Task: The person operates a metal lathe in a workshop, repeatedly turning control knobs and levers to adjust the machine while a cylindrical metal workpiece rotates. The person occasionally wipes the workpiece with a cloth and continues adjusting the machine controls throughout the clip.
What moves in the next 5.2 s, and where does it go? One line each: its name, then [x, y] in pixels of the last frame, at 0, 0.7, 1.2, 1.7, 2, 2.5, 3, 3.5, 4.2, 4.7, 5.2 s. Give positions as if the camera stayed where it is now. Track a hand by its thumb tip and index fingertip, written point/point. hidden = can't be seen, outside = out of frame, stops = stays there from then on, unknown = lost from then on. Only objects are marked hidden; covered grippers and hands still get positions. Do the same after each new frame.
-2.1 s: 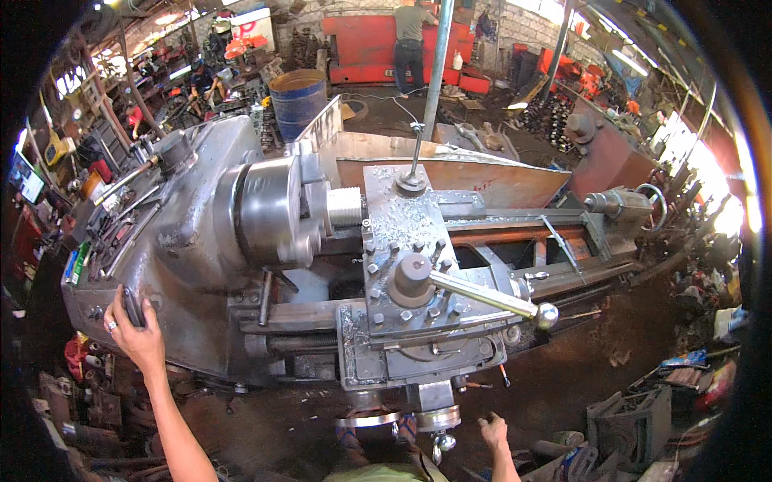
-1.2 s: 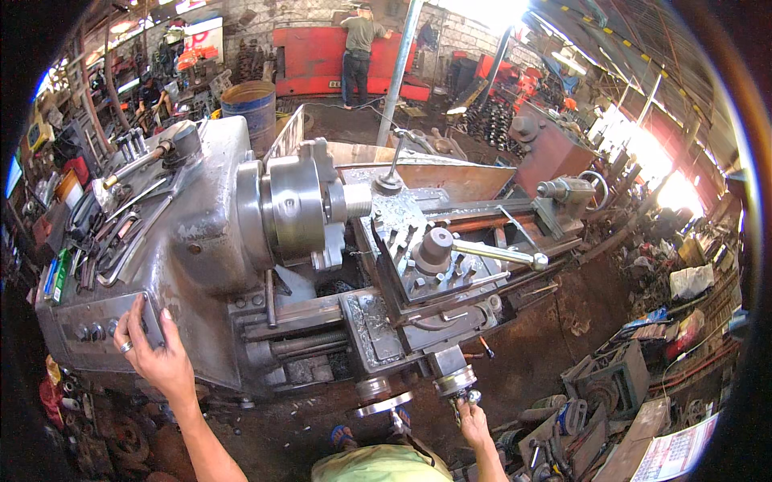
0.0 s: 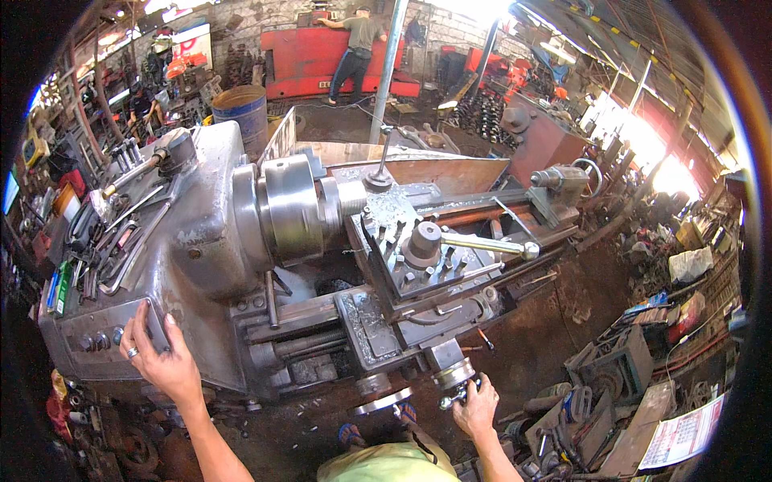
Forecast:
chrome cross-slide crank with dial: [458, 388] [456, 389] [454, 390] [454, 391] [453, 391] [452, 394] [450, 395] [449, 394] [440, 397] [430, 396] [427, 397]
left hand: [162, 320]/[141, 304] [161, 322]/[142, 307] [161, 323]/[141, 309] [161, 324]/[141, 309] [161, 324]/[142, 310] [161, 324]/[141, 310] [161, 325]/[142, 310] [161, 324]/[142, 309] [244, 365]/[218, 352] [434, 394]/[422, 385] [433, 392]/[425, 386]
right hand: [458, 403]/[471, 381] [456, 396]/[468, 383] [454, 398]/[467, 384] [450, 400]/[464, 385] [448, 400]/[464, 386] [447, 402]/[463, 386] [444, 404]/[460, 388] [437, 403]/[437, 397] [462, 397]/[446, 391] [458, 395]/[446, 373] [455, 397]/[442, 373]

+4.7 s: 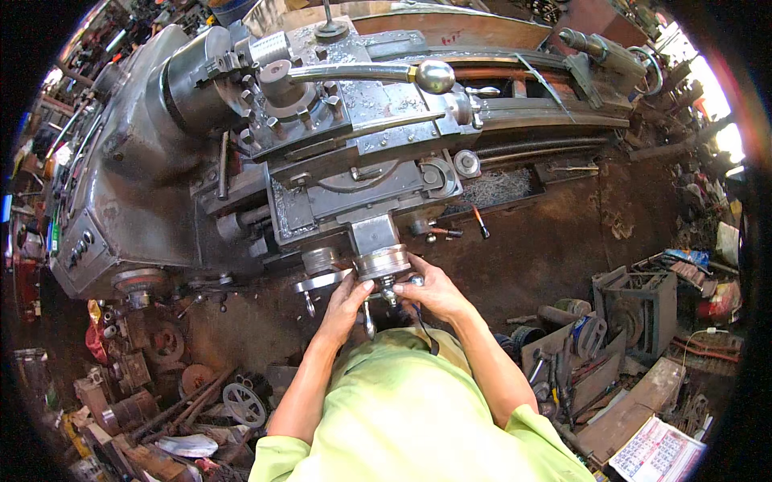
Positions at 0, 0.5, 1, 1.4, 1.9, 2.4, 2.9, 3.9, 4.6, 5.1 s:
left hand: [367, 281]/[367, 266] [366, 279]/[372, 269] [377, 276]/[375, 264] [378, 275]/[373, 263] [388, 275]/[369, 262] [372, 278]/[371, 268] [382, 275]/[376, 263] [384, 274]/[375, 259] [380, 281]/[371, 267] [338, 335]/[325, 335]
right hand: [395, 289]/[401, 256] [394, 292]/[394, 256] [400, 288]/[384, 270] [401, 288]/[384, 267] [401, 284]/[378, 272] [388, 285]/[389, 269] [376, 282]/[382, 263] [379, 284]/[377, 264] [409, 277]/[406, 265] [467, 244]/[486, 235]

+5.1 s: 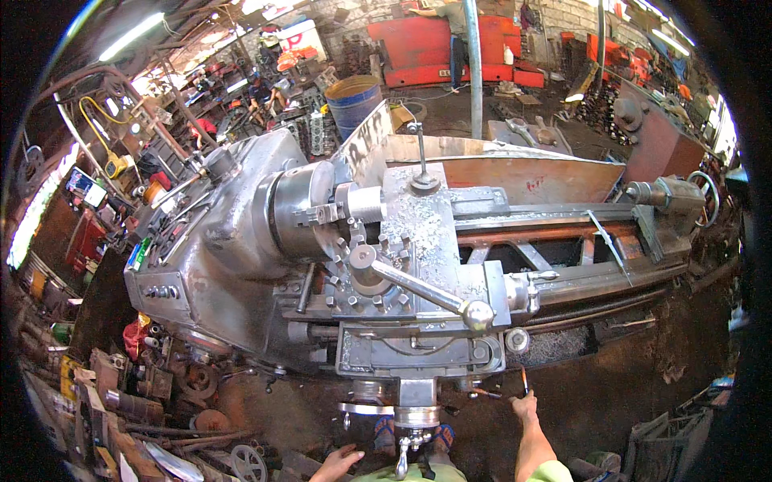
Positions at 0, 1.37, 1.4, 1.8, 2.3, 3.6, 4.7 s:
chrome cross-slide crank with dial: [416, 433] [416, 433] [416, 433] [420, 431] [420, 429] [446, 433] [443, 430]
orange lever with black grip: [525, 384] [541, 361] [539, 362] hidden hidden hidden hidden
left hand: [361, 451]/[351, 446] [327, 443]/[319, 440] [323, 439]/[317, 437] [255, 381]/[249, 370] [183, 309]/[166, 295] [189, 289]/[180, 278] [186, 288]/[181, 278]
right hand: [509, 398]/[530, 391] [521, 372]/[543, 355] [517, 377]/[540, 360] [404, 453]/[432, 430] [398, 445]/[422, 437] [422, 450]/[447, 431] [412, 454]/[429, 462]

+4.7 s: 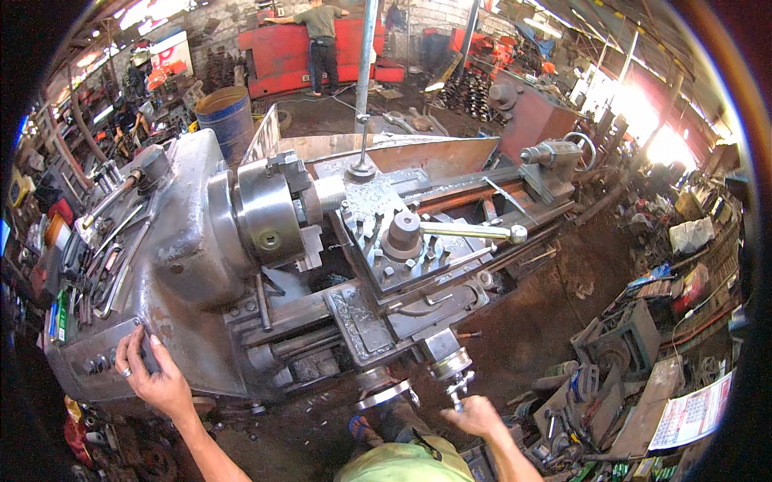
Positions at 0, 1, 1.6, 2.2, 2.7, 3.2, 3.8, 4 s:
chrome cross-slide crank with dial: [457, 380] [445, 392] [445, 392] [458, 376] [457, 377] stops
orange lever with black grip: hidden [491, 291] [485, 324] stops
left hand: [148, 342]/[136, 329] [139, 336]/[112, 329] [142, 337]/[116, 328] [155, 335]/[135, 324] [156, 336]/[140, 326] [156, 338]/[141, 329] stops
right hand: [447, 412]/[461, 412] [485, 300]/[487, 294] [486, 348]/[494, 339] [456, 395]/[478, 374] [460, 397]/[458, 397] [467, 398]/[474, 371] [454, 399]/[467, 382] [454, 400]/[467, 383]

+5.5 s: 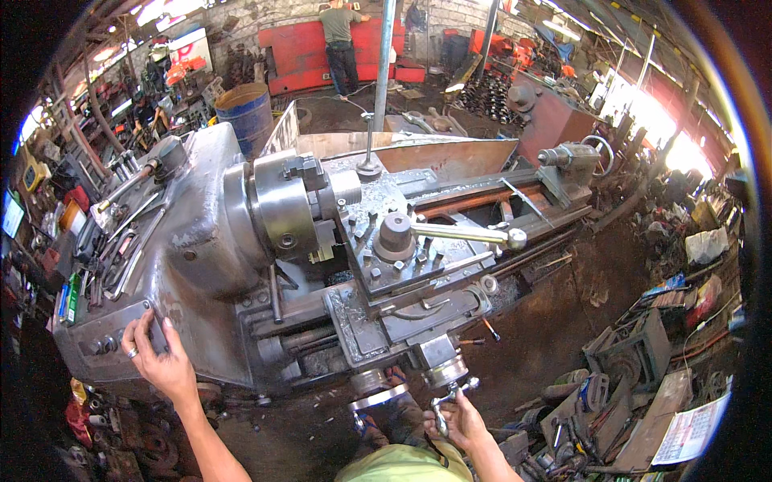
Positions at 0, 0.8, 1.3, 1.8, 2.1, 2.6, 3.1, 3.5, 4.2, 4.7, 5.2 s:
chrome cross-slide crank with dial: [451, 384] [425, 387] [424, 389] [426, 389] [426, 388] [425, 389] [426, 395] [420, 404] stops
orange lever with black grip: [491, 329] [491, 329] [491, 329] [491, 329] [491, 329] [491, 329] [491, 329] [485, 332] [491, 290] stops
left hand: [159, 324]/[145, 313] [420, 386]/[416, 380] [429, 383]/[427, 377] [434, 381]/[429, 375] [435, 381]/[430, 373] [436, 379]/[429, 373] [424, 395]/[413, 388] [387, 448]/[370, 451] [365, 465]/[344, 468] [365, 476]/[353, 479] [363, 467]/[349, 470]
right hand: [460, 391]/[434, 402] [439, 412]/[448, 380] [444, 410]/[441, 385] [447, 409]/[444, 392] [447, 409]/[441, 393] [447, 410]/[440, 393] [473, 358]/[474, 356] [476, 346]/[487, 339] [485, 293]/[492, 294] [483, 297]/[489, 296] [483, 300]/[488, 298]

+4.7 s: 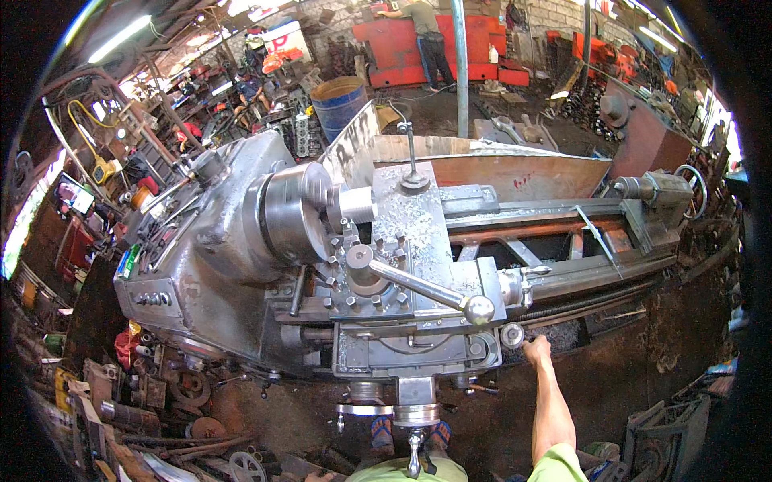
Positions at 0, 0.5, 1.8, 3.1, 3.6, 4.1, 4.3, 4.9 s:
chrome cross-slide crank with dial: [416, 430] [416, 430] [442, 424] [472, 421] stops
left hand: [335, 472]/[328, 470] [336, 464]/[327, 462] [173, 301]/[160, 287] [184, 292]/[168, 279] stops
right hand: [523, 342]/[532, 342] [523, 345]/[531, 343] [407, 444]/[428, 435] [428, 446]/[440, 432] stops

